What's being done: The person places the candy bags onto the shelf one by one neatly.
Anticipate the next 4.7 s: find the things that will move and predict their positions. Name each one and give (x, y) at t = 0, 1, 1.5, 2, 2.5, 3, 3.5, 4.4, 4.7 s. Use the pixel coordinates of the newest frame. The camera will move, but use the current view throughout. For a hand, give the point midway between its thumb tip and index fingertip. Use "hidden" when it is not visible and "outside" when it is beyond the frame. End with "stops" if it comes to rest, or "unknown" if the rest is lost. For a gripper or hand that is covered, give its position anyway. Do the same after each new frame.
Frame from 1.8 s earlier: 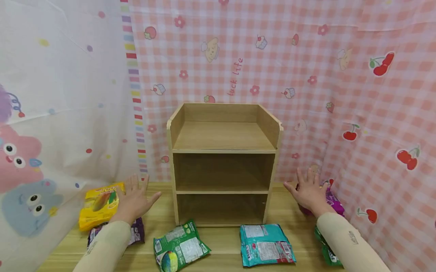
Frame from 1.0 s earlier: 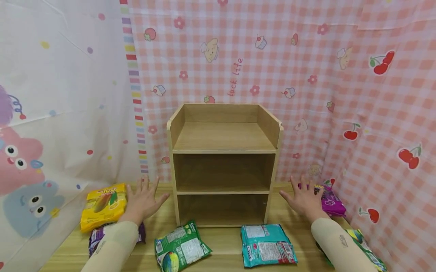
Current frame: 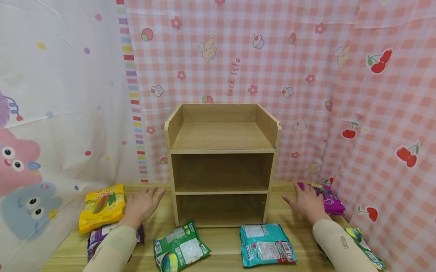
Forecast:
magenta grape candy bag: (323, 199) (323, 199) (323, 199) (320, 199) (320, 199) (319, 199) (318, 199) (311, 199) (308, 198)
left hand: (162, 186) (169, 180) (175, 181) (177, 183) stops
right hand: (283, 186) (288, 191) (296, 194) (302, 202) (303, 203) (302, 204) (300, 204) (293, 204) (290, 205)

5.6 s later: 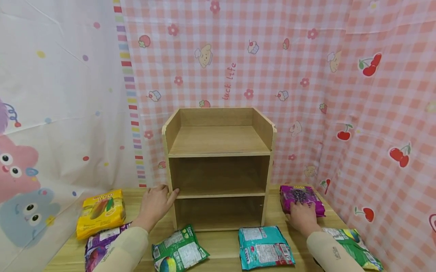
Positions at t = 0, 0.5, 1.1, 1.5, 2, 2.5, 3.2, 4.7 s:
teal Fox's candy bag: (265, 247) (265, 247) (265, 247) (265, 247) (265, 247) (265, 247) (263, 243) (250, 238)
right hand: (285, 208) (271, 207) (265, 212) (263, 215) (263, 224) (262, 226) (261, 219) (260, 240)

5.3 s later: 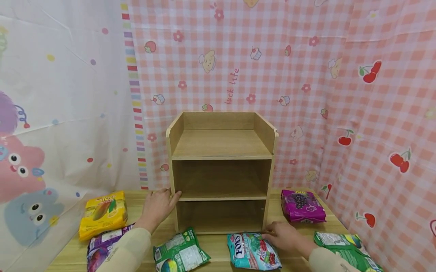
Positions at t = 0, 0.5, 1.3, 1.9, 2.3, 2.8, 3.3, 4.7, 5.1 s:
teal Fox's candy bag: (253, 251) (251, 254) (251, 253) (242, 235) (234, 224) (230, 203) (229, 193) (249, 151) (248, 152)
right hand: (260, 230) (259, 240) (262, 239) (253, 225) (248, 216) (246, 199) (246, 190) (265, 148) (268, 155)

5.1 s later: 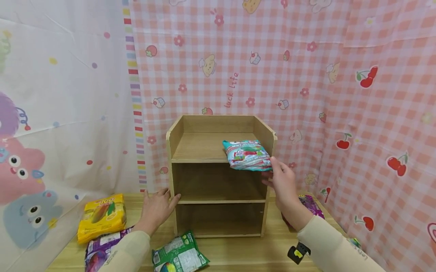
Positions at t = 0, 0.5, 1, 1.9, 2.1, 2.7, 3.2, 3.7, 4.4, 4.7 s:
teal Fox's candy bag: (247, 155) (245, 155) (247, 155) (247, 150) (247, 150) (247, 148) (246, 147) (245, 145) stops
right hand: (267, 158) (249, 165) (240, 166) (238, 162) (239, 163) (238, 164) (236, 163) (234, 161) stops

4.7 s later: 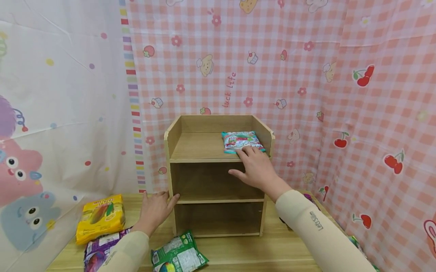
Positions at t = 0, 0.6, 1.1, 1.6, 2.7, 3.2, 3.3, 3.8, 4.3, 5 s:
left hand: (175, 192) (175, 192) (175, 192) (175, 192) (175, 193) (175, 192) (175, 192) (175, 194) (174, 216) (174, 240)
right hand: (231, 160) (233, 160) (243, 157) (261, 157) (261, 176) (262, 180) (262, 181) (261, 183) stops

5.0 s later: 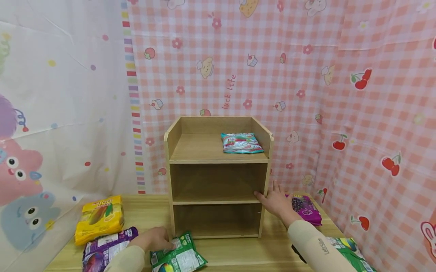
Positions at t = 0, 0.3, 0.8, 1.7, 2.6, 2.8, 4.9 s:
green Fox's candy bag: (177, 256) (177, 257) (189, 252) (210, 242) (193, 254) (193, 254) (188, 261)

